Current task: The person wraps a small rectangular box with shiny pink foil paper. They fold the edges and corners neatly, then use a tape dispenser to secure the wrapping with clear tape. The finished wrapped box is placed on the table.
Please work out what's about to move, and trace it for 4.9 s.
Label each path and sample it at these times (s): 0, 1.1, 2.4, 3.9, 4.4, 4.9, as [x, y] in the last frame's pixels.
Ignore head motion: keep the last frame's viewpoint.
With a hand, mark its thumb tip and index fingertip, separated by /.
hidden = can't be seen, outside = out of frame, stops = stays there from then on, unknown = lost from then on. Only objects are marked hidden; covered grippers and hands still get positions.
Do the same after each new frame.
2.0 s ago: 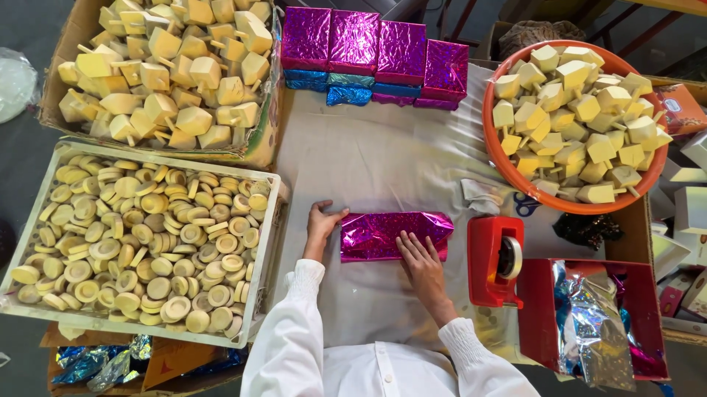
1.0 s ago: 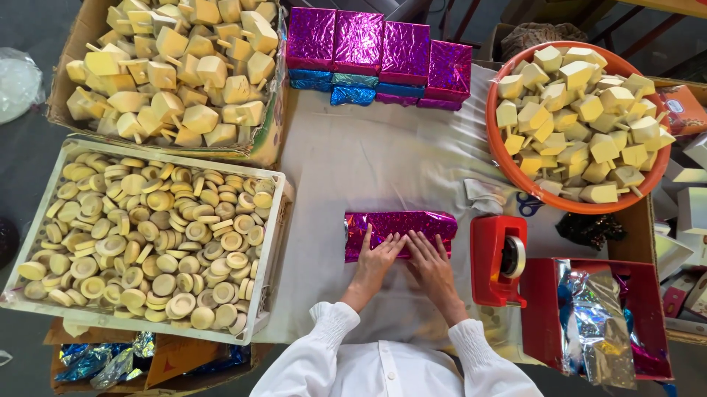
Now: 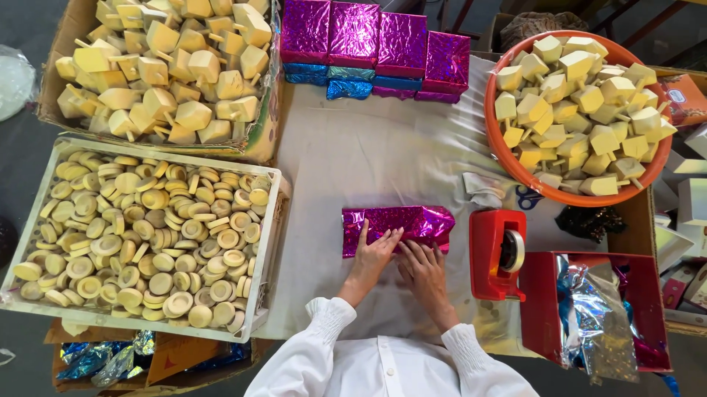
left hand: [394, 253]/[402, 228] [384, 264]/[381, 243] [398, 254]/[399, 237] [398, 254]/[397, 238] [398, 256]/[399, 239] [401, 254]/[404, 239]
right hand: [399, 263]/[403, 242] [410, 253]/[409, 241] [519, 286]/[518, 287] [511, 307]/[521, 313] [455, 325]/[465, 326] [413, 241]/[424, 241]

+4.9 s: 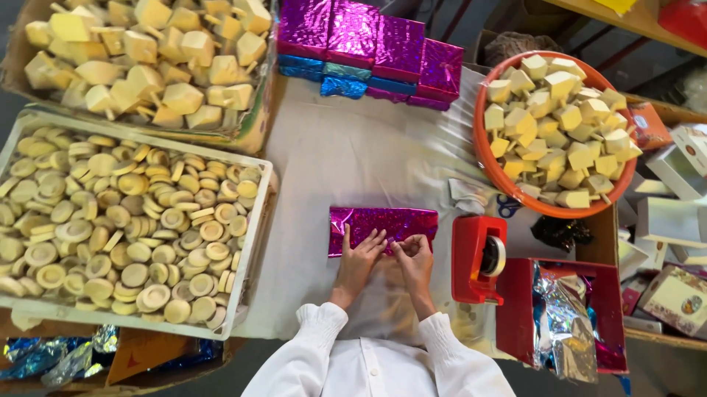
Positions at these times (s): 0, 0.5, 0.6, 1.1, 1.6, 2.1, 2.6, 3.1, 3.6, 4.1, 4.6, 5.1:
left hand: [383, 254]/[386, 239] [383, 253]/[386, 239] [382, 253]/[386, 239] [383, 253]/[386, 240] [382, 253]/[386, 241] [382, 253]/[386, 241] [383, 254]/[385, 241] [386, 255]/[386, 242] [383, 253]/[383, 240] [382, 251]/[382, 240] [381, 251]/[381, 239] [355, 232]/[367, 222]
right hand: [395, 241]/[406, 242] [392, 241]/[404, 245] [392, 241]/[404, 245] [400, 241]/[410, 246] [394, 239]/[405, 243] [393, 239]/[404, 244] [393, 239]/[404, 246] [394, 245]/[410, 257] [389, 261]/[393, 238] [375, 271]/[390, 236] [395, 236]/[397, 223] [405, 240]/[408, 236]

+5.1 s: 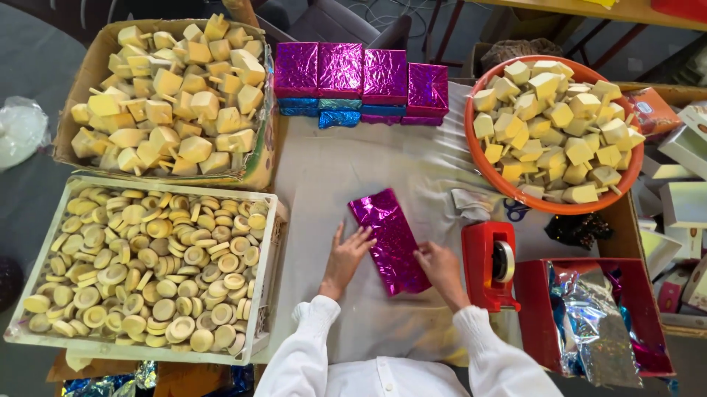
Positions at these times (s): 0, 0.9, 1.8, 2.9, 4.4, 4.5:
small box wrapped in shiny pink foil: [389, 241] [389, 242] [405, 252] [404, 256] [398, 250] [397, 250]
left hand: [365, 249]/[375, 238] [357, 268]/[356, 259] [399, 264]/[392, 230] [391, 264]/[390, 247] [391, 262]/[383, 245] [391, 262]/[383, 246]
right hand: [415, 252]/[419, 248] [429, 252]/[422, 244] [404, 263]/[388, 237] [431, 247]/[445, 230] [414, 262]/[421, 248] [414, 263]/[421, 248]

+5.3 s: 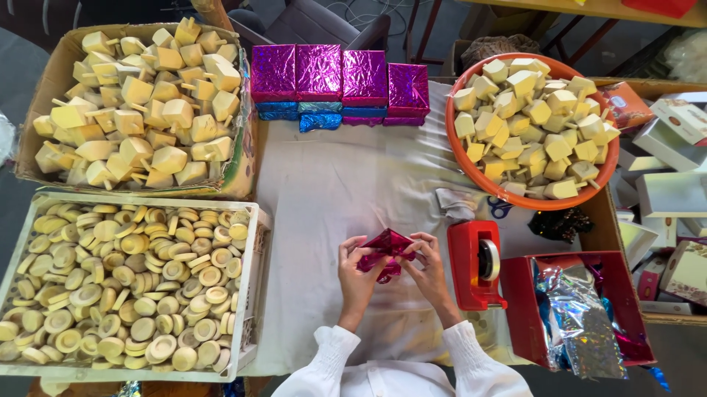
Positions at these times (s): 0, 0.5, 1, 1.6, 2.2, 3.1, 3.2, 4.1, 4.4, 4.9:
left hand: [387, 257]/[376, 250] [386, 258]/[376, 232] [381, 255]/[378, 245] [374, 251]/[378, 242] [379, 261]/[388, 246] [387, 267]/[384, 243] [397, 261]/[364, 225] [390, 255]/[373, 232] stops
right hand: [397, 259]/[405, 252] [403, 260]/[411, 255] [399, 253]/[414, 231] [405, 251]/[403, 244] [404, 243]/[402, 239] [400, 253]/[398, 249] [400, 253]/[399, 249] [404, 260]/[411, 220] [395, 255]/[401, 220] [417, 246]/[434, 212]

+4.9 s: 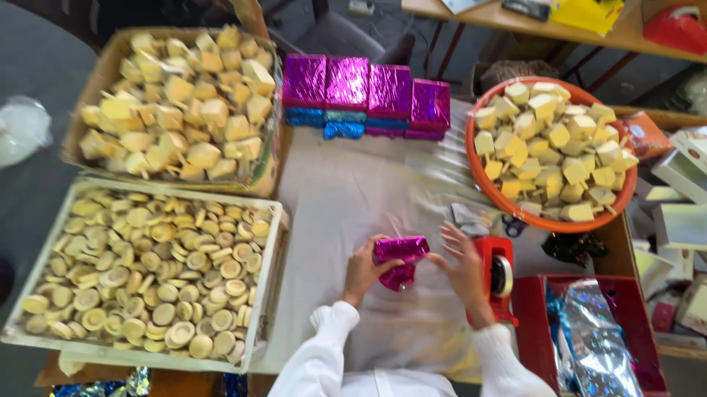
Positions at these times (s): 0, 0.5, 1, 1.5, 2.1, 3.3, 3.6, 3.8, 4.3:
right hand: [429, 255]/[448, 223] [505, 300]/[514, 302] [504, 304]/[511, 310] [515, 311]/[514, 307] [506, 329]/[515, 332] [478, 357]/[486, 361] [439, 313]/[449, 313] [414, 272]/[423, 271] [406, 257]/[416, 256]

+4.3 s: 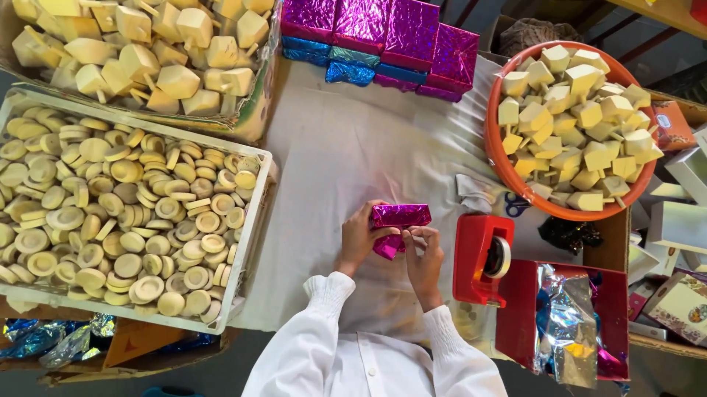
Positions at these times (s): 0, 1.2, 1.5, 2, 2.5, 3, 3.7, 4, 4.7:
small box wrapped in shiny pink foil: [398, 226] [400, 226] [400, 226] [401, 226] [403, 209] [418, 211] [403, 241] [408, 237] [411, 239]
left hand: [402, 228]/[384, 203] [402, 226]/[383, 205] [402, 226]/[383, 204] [403, 227]/[383, 205] [356, 207]/[360, 203] [372, 223]/[371, 210] [386, 247]/[380, 213] [395, 241]/[387, 210] [395, 234]/[378, 189]
right hand: [406, 233]/[416, 232] [408, 228]/[425, 234] [409, 229]/[426, 235] [416, 234]/[430, 237] [376, 264]/[377, 249] [411, 238]/[415, 227] [414, 251]/[416, 221] [414, 254]/[420, 219] [413, 253]/[424, 216]

